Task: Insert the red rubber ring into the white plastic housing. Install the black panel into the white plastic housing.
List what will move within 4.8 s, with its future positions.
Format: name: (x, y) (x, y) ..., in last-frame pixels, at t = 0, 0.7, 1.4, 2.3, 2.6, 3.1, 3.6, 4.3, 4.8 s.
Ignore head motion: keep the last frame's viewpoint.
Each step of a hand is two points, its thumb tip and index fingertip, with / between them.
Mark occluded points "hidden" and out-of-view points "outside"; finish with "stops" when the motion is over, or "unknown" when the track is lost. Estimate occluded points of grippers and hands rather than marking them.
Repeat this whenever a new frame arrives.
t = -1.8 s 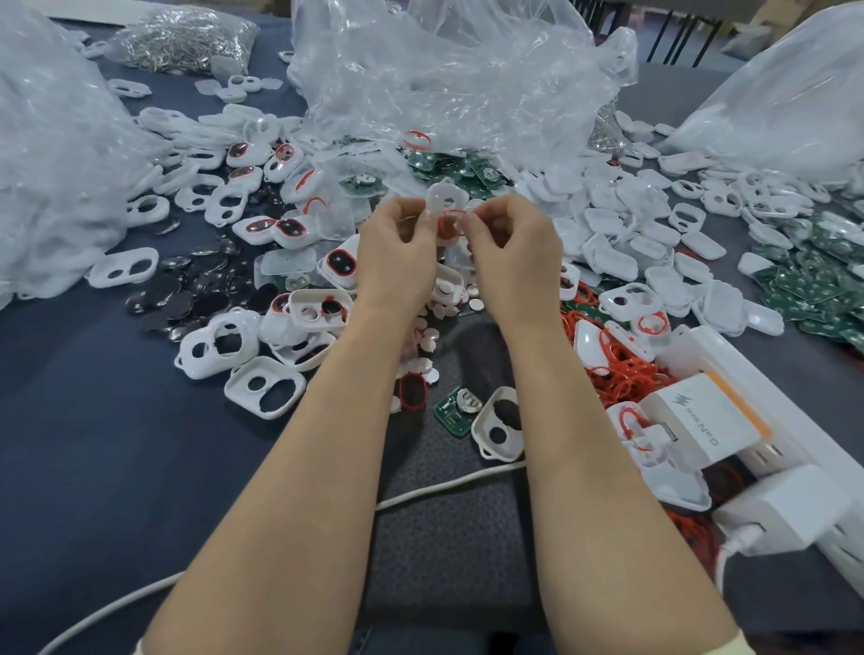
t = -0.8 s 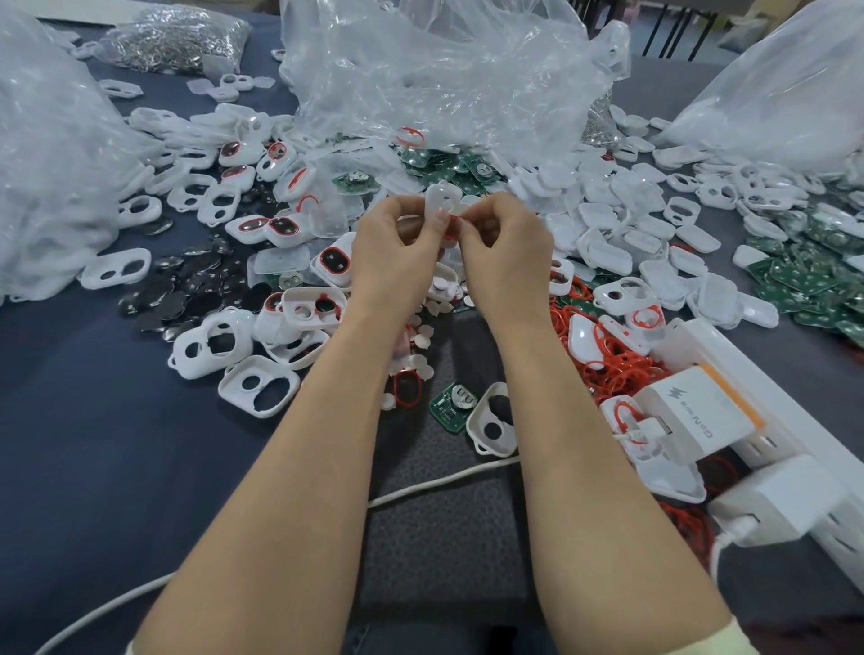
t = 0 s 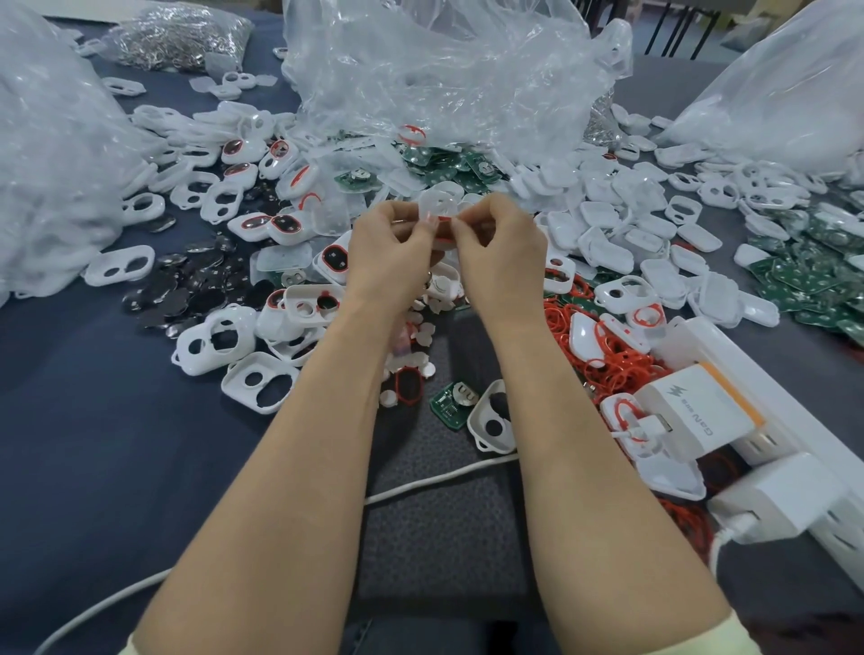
white plastic housing: (437, 209) (450, 202) (423, 176) (245, 137) (419, 172) (432, 195) (438, 192) (430, 192) (463, 190)
red rubber ring: (443, 227) (449, 216) hidden hidden hidden hidden hidden hidden (454, 203)
black oval panel: hidden hidden hidden (331, 196) (448, 192) (436, 216) (435, 211) (425, 209) (454, 203)
left hand: (428, 216)/(431, 215) (444, 217)/(445, 207) (417, 174)/(396, 161) (243, 142)/(259, 148) (407, 182)/(425, 188) (415, 208)/(435, 200) (431, 225)/(440, 206) (416, 206)/(424, 198) (419, 214)/(445, 185)
right hand: (456, 221)/(455, 225) (458, 206)/(450, 218) (439, 183)/(424, 182) (337, 196)/(324, 189) (457, 195)/(460, 184) (449, 205)/(452, 203) (449, 199)/(454, 199) (446, 207)/(460, 191) (468, 202)/(483, 186)

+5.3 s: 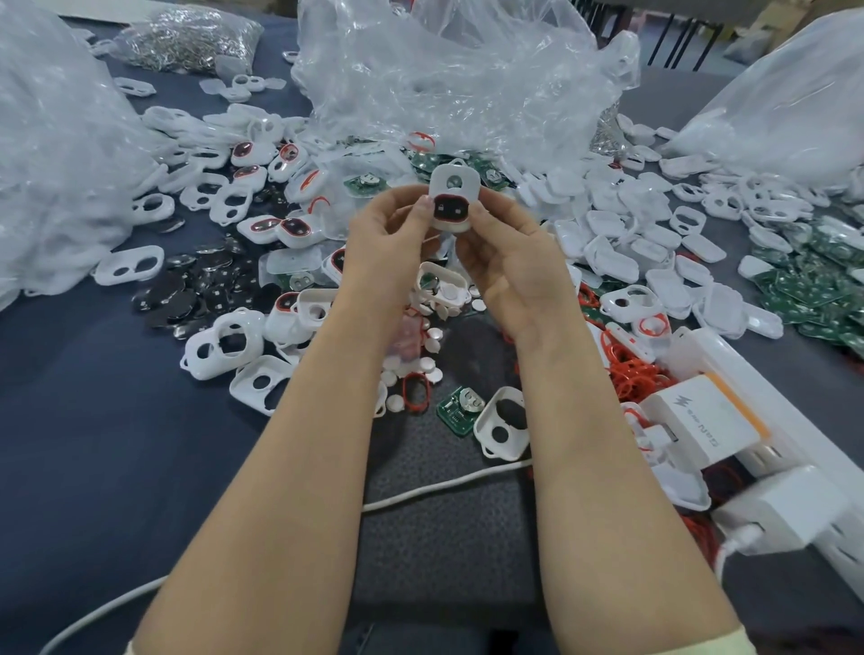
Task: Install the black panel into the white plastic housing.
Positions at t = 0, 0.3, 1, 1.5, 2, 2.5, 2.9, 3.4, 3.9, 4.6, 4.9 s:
white plastic housing: (454, 196) (457, 195) (469, 211) (450, 208) (458, 212) (467, 202) (444, 205) (441, 215) (449, 219) (460, 218) (455, 212)
red rubber ring: (451, 208) (453, 207) hidden hidden hidden (467, 191) (454, 196) (439, 203) (446, 204) hidden hidden
black oval panel: (451, 208) (453, 207) (450, 203) (447, 200) (457, 196) (467, 191) (451, 195) (468, 188) (462, 198) (452, 207) (448, 210)
left hand: (427, 204)/(439, 197) (427, 203)/(430, 195) (454, 218)/(460, 196) (434, 199)/(448, 187) (450, 221)/(454, 207) (436, 204)/(445, 198) (445, 209)/(448, 207) (425, 198)/(433, 209) (433, 201)/(441, 206) (455, 208)/(458, 203) (443, 218)/(446, 205)
right hand: (464, 210)/(465, 189) (465, 209)/(470, 193) (479, 209)/(479, 214) (467, 196)/(464, 202) (463, 213)/(466, 196) (462, 202)/(464, 185) (468, 203)/(470, 160) (474, 195)/(481, 182) (472, 194)/(480, 191) (473, 202)/(473, 202) (461, 202)/(469, 203)

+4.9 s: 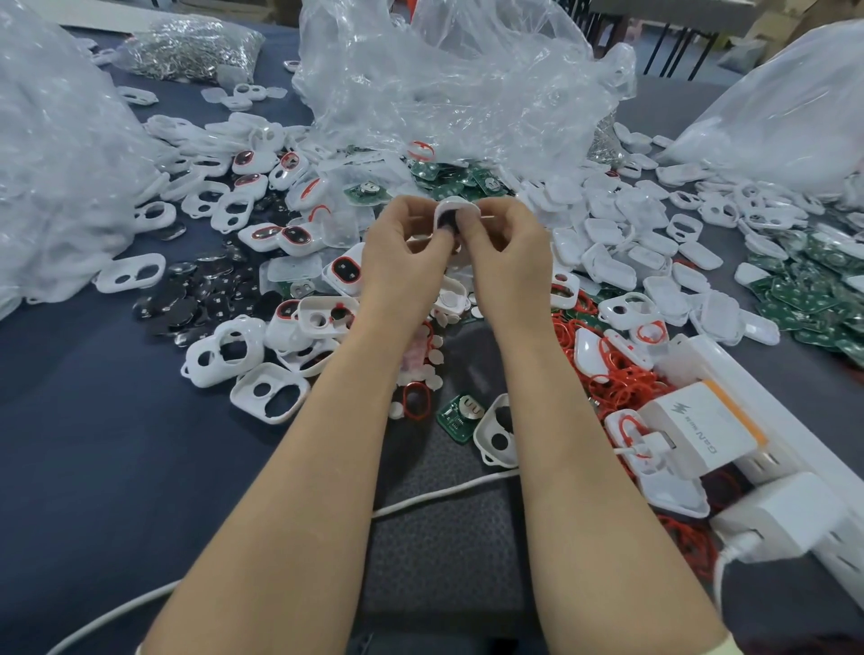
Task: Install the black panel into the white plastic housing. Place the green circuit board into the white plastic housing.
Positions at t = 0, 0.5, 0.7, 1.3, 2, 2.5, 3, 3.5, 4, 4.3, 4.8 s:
white plastic housing: (454, 220) (438, 213) (470, 211) (468, 222) (415, 229) (417, 220) (434, 233) (433, 231) (436, 217) (445, 217) (419, 224)
black oval panel: (447, 219) (454, 215) (457, 213) (466, 209) (411, 218) (410, 211) (429, 224) (430, 221) (433, 212) (440, 212) (413, 216)
left hand: (442, 227)/(445, 214) (424, 218)/(430, 203) (454, 236)/(466, 198) (418, 208)/(434, 199) (409, 218)/(407, 216) (408, 215)/(405, 202) (426, 226)/(434, 216) (424, 227)/(434, 214) (424, 221)/(429, 206) (433, 225)/(436, 207) (430, 237)/(418, 212)
right hand: (460, 210)/(468, 211) (443, 210)/(438, 210) (473, 214)/(456, 213) (480, 214)/(466, 218) (462, 281)/(466, 282) (448, 276)/(448, 286) (471, 226)/(470, 216) (451, 224)/(451, 222) (449, 225)/(459, 221) (450, 229)/(467, 219) (484, 212)/(481, 212)

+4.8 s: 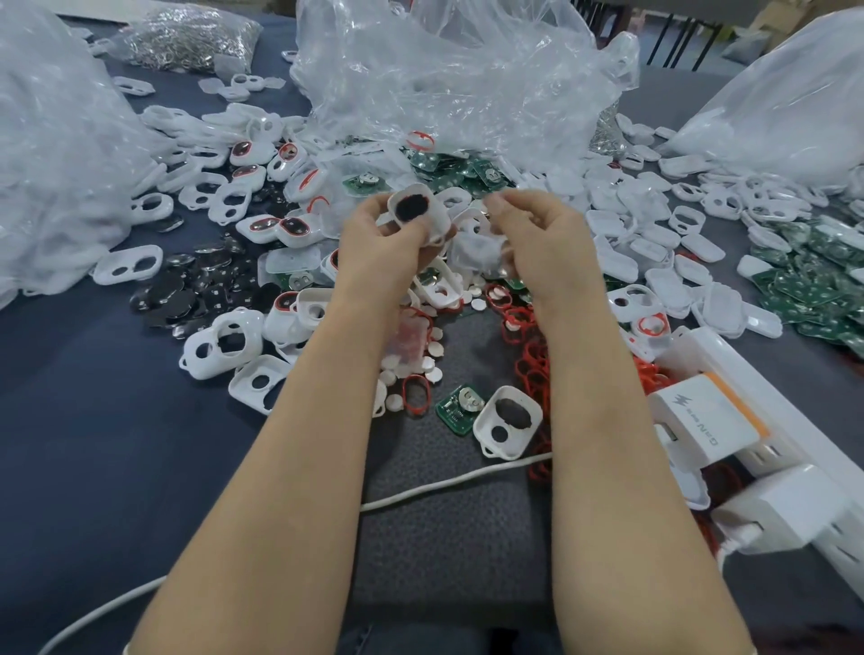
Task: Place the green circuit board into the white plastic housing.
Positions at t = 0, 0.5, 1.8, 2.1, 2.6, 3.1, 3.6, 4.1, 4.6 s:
translucent plastic insert: (475, 249) (476, 238) (481, 225) (494, 222) (492, 219) (493, 215) (495, 229) (517, 230) (508, 221)
left hand: (430, 228)/(417, 202) (416, 220)/(393, 191) (418, 221)/(416, 204) stops
right hand: (485, 202)/(481, 202) (494, 251)/(490, 220) (507, 233)/(506, 206) (526, 225)/(514, 203) (516, 225)/(514, 208) (523, 217)/(518, 213) (531, 221)/(521, 221) (513, 244)/(513, 243) (508, 238)/(506, 225)

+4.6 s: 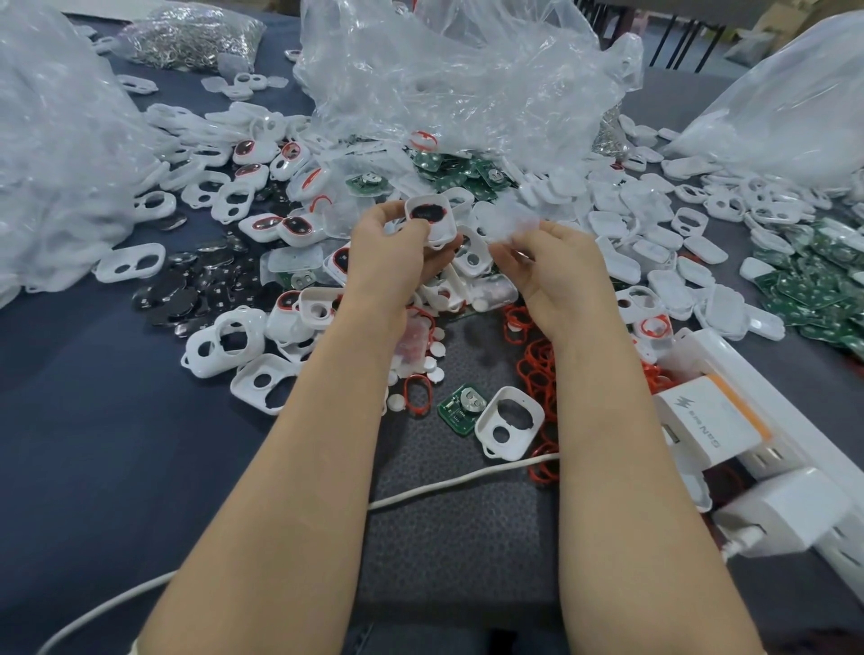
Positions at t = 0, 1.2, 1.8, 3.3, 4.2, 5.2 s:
white plastic housing: (432, 220) (458, 231) (457, 231) (447, 228) (449, 229) (471, 251)
translucent plastic insert: (510, 221) (459, 225) (457, 224) (447, 226) (449, 226) hidden
green circuit board: hidden hidden hidden (517, 267) (501, 204) (474, 243)
left hand: (422, 226)/(420, 205) (426, 210)/(450, 214) (458, 236)/(454, 217) (421, 209)/(435, 211) (444, 223)/(440, 211) (449, 240)/(467, 229)
right hand: (510, 239)/(508, 225) (476, 210)/(476, 204) (475, 214)/(479, 208) (519, 279)/(519, 256) (508, 210)/(532, 192) (494, 222)/(461, 211)

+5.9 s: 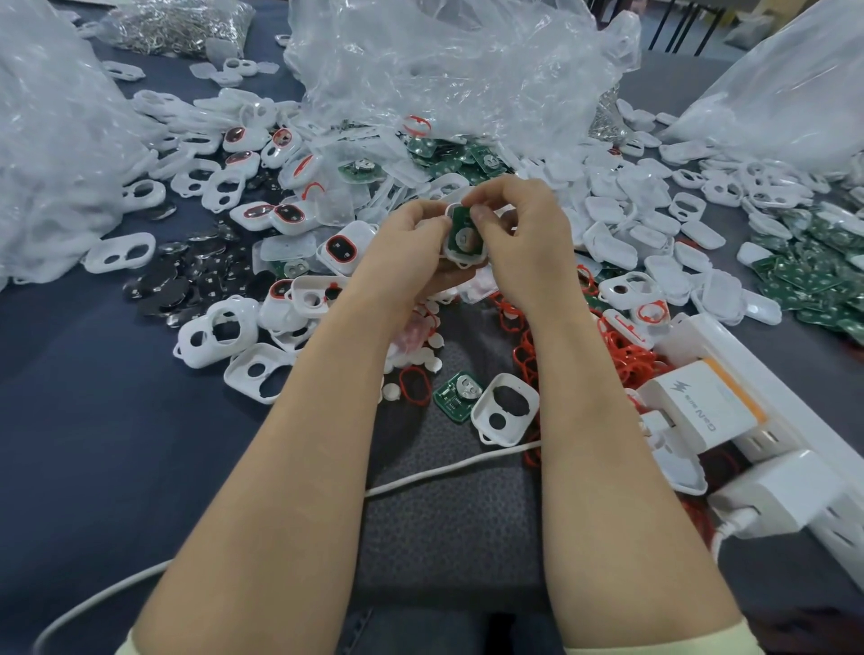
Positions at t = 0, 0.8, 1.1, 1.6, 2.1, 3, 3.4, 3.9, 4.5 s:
white plastic housing: (464, 236) (455, 222) (453, 211) (458, 217) (461, 223) (438, 213) (438, 212) (434, 208) (437, 215)
green circuit board: (464, 232) (455, 217) (452, 208) (455, 215) (457, 219) (436, 209) (438, 210) (433, 204) (436, 212)
white back cover: hidden hidden hidden hidden hidden (539, 220) (483, 192) (499, 195) (493, 211)
left hand: (450, 222)/(461, 216) (452, 229)/(450, 202) (450, 221)/(448, 194) (454, 231)/(454, 202) (456, 236)/(467, 207) (435, 215)/(427, 194) (433, 214)/(429, 193) (428, 209)/(425, 183) (437, 214)/(429, 190)
right hand: (478, 209)/(462, 204) (464, 215)/(454, 223) (463, 207)/(454, 207) (464, 211)/(461, 204) (463, 212)/(464, 211) (542, 234)/(543, 211) (496, 189)/(492, 171) (517, 190)/(514, 174) (501, 215)/(503, 184)

